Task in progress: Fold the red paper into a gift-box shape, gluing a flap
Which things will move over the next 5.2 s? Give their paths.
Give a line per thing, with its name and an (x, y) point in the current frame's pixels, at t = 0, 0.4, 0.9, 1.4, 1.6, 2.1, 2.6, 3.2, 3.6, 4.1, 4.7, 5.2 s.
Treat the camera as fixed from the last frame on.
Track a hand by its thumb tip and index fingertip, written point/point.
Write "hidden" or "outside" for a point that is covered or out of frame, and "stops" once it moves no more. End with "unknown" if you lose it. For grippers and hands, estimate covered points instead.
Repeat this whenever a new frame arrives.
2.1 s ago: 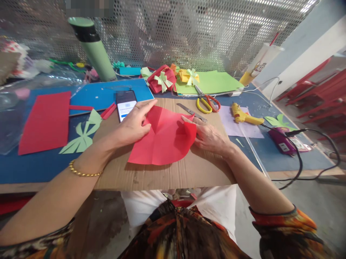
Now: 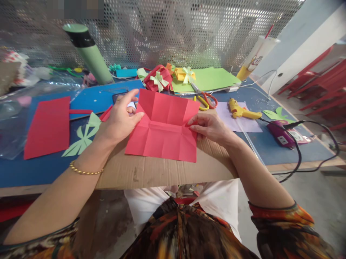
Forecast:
creased red paper sheet: (164, 127) (164, 126) (164, 126) (163, 127) (166, 125) (171, 119) (174, 111) (202, 69) (164, 117) (165, 130) (172, 130) (174, 145)
left hand: (141, 113)/(139, 91) (141, 111)/(138, 90) (140, 112)/(140, 92) (141, 113)/(140, 93) (141, 113)/(138, 91) (145, 110)/(136, 89) (151, 111)/(150, 104) (149, 109)/(146, 104) (148, 101)/(154, 114) (157, 121)/(155, 112) (158, 122)/(157, 114) (160, 121)/(152, 123)
right hand: (186, 129)/(188, 127) (187, 130)/(187, 129) (186, 129)/(188, 130) (186, 130)/(187, 130) (190, 123)/(188, 122) (196, 112)/(201, 98) (203, 108)/(199, 94) (230, 90)/(225, 85) (184, 129)/(174, 131) (176, 142)/(173, 144) (193, 107)/(195, 107) (186, 112)/(193, 123)

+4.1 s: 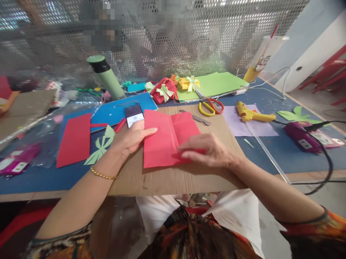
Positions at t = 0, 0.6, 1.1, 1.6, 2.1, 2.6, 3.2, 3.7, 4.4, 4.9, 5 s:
creased red paper sheet: (171, 139) (178, 138) (180, 153) (181, 156) (182, 158) (182, 160) (182, 128) (180, 129) (177, 133) (178, 155) (177, 156)
left hand: (163, 131)/(161, 121) (164, 131)/(163, 124) (166, 130)/(158, 132) (166, 131)/(155, 136) (169, 131)/(157, 137) (170, 132)/(162, 134) (163, 128)/(164, 123) (163, 128)/(162, 123) (160, 125)/(160, 123) (165, 140)/(165, 138) (166, 141)/(165, 139)
right hand: (181, 150)/(179, 152) (198, 115)/(200, 114) (190, 121)/(198, 130) (187, 125)/(192, 133) (185, 131)/(191, 134) (186, 131)/(188, 133) (206, 110)/(205, 108) (205, 111)/(205, 112) (202, 115)/(204, 113) (193, 121)/(197, 131) (189, 133)/(192, 137)

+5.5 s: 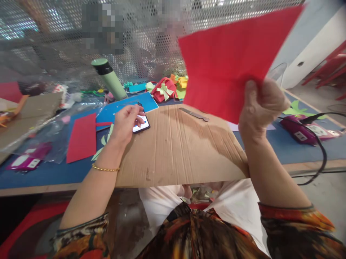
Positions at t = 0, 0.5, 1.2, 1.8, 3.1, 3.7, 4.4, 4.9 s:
creased red paper sheet: (230, 65) (179, 125) (179, 143) (181, 151) (180, 152) stops
left hand: (141, 102)/(142, 110) (170, 133)/(165, 132) (156, 129)/(160, 117) (179, 137)/(192, 137) (184, 137)/(190, 136) (183, 140)/(194, 144) (179, 140)/(187, 147) (183, 140)/(188, 143)
right hand: (244, 82)/(237, 81) (171, 152)/(169, 146) (204, 120)/(207, 128) (213, 138)/(208, 138) (193, 135)/(200, 141) (191, 134)/(205, 141) (193, 136)/(208, 144) (192, 131)/(201, 138)

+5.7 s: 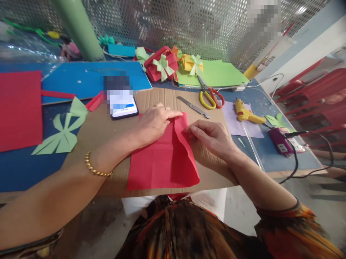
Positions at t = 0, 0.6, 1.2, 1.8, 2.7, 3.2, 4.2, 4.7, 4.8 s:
left hand: (168, 120)/(183, 117) (162, 112)/(176, 101) (167, 112)/(177, 115) (167, 113)/(175, 118) (167, 116)/(175, 122) (165, 117)/(175, 122) (132, 128)/(132, 116) (149, 127)/(137, 108) (151, 129)/(138, 107)
right hand: (189, 127)/(185, 136) (185, 134)/(177, 137) (185, 138)/(178, 142) (186, 141)/(176, 141) (188, 141)/(179, 141) (188, 141)/(179, 141) (187, 142)/(180, 144) (182, 140)/(174, 136) (179, 140)/(170, 133)

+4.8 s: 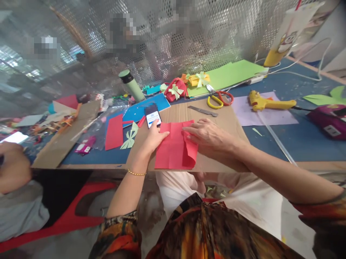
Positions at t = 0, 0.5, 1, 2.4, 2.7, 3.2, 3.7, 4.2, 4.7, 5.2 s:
creased red paper sheet: (176, 145) (177, 147) (177, 147) (181, 147) (180, 147) (183, 147) stops
left hand: (170, 132)/(162, 119) (166, 139)/(155, 124) (163, 136)/(153, 122) (172, 128)/(169, 123) (166, 131)/(170, 126) (167, 135)/(169, 125) (174, 139)/(175, 127) (176, 140)/(179, 127) (176, 141)/(180, 131) (176, 141)/(180, 132)
right hand: (188, 135)/(183, 132) (182, 137)/(173, 135) (184, 138)/(173, 134) (182, 139)/(175, 134) (184, 139)/(178, 134) (182, 139)/(175, 132) (184, 140)/(187, 142) (189, 141)/(187, 138) (193, 140)/(188, 138) (192, 139)/(190, 140)

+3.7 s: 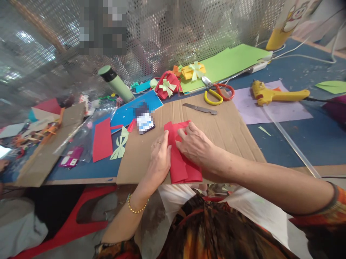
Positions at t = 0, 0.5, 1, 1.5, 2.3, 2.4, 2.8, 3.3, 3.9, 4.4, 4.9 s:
left hand: (169, 146)/(169, 131) (171, 146)/(174, 131) (172, 147)/(176, 135) (172, 147)/(176, 136) (171, 147)/(177, 137) (171, 146)/(176, 137) (179, 147)/(178, 137) (176, 155)/(179, 138) (174, 153)/(179, 134) (176, 150)/(183, 136) (178, 150)/(183, 136)
right hand: (181, 145)/(184, 146) (187, 146)/(184, 142) stops

